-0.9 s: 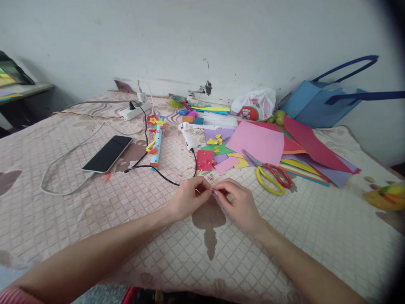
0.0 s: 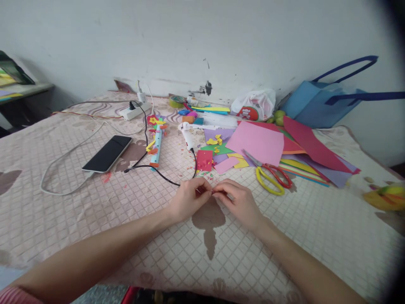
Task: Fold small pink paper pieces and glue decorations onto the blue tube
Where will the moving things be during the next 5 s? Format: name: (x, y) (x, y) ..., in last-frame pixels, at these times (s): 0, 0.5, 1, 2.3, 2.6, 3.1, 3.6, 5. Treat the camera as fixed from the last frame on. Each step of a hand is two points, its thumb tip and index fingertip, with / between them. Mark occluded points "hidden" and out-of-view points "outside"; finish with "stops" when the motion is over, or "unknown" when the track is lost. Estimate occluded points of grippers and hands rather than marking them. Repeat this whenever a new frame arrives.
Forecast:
right hand: (216, 193)/(213, 196) (217, 192)/(213, 197) (217, 190)/(216, 195) (216, 196)/(215, 202) (216, 196)/(219, 205) (222, 184)/(217, 193) (218, 189)/(216, 191) (216, 193)/(215, 201)

